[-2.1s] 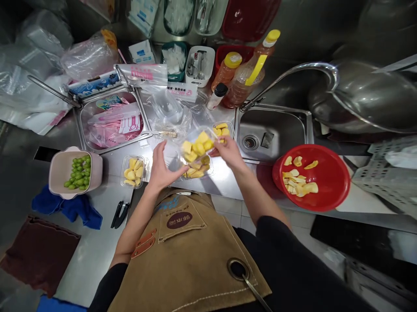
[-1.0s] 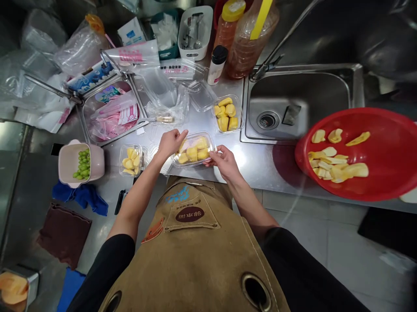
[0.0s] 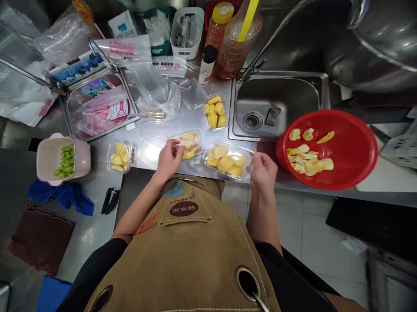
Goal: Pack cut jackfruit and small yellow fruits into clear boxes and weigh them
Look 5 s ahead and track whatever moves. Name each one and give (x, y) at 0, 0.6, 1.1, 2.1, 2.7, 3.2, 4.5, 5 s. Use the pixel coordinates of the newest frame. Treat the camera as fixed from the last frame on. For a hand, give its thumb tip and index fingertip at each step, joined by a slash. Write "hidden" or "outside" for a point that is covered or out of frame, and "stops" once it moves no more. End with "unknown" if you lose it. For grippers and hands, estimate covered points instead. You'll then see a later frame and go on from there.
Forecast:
clear lidded box of jackfruit: (227, 161) (221, 157) (221, 157) (221, 157) (221, 157) (221, 157) (221, 157) (238, 162)
clear lidded box of jackfruit: (188, 145) (181, 145) (181, 145) (173, 139) (174, 143) (174, 143) (180, 142) (180, 142)
small clear tub of yellow fruit: (215, 112) (209, 107) (186, 112) hidden hidden hidden hidden hidden
small clear box of pale yellow fruit: (121, 157) (121, 157) (121, 157) (121, 157) (121, 157) (121, 157) (115, 148) hidden
left hand: (180, 146)/(178, 145) (158, 174)/(159, 173) (103, 170)/(101, 167) (147, 131)/(149, 132) (158, 146)/(150, 154) (155, 134)/(153, 140) (127, 160)/(105, 147) (221, 178)/(244, 156)
right hand: (250, 150)/(249, 156) (200, 111)/(218, 98) (184, 129)/(186, 94) (190, 122)/(188, 122) (182, 130)/(186, 133) (190, 155)/(196, 155) (240, 164)/(251, 162) (261, 198)/(259, 196)

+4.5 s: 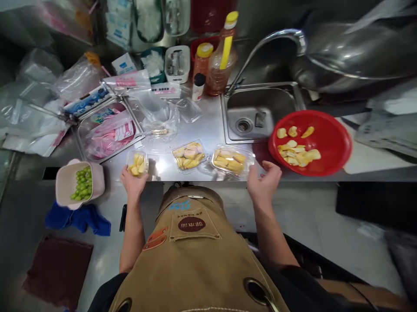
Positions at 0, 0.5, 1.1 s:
clear lidded box of jackfruit: (229, 160) (248, 165) (258, 167)
left hand: (147, 174)/(129, 165) (234, 180)/(252, 158) (257, 171)/(234, 154)
right hand: (249, 165)/(261, 162) (277, 195)/(276, 195) (282, 174)/(268, 171)

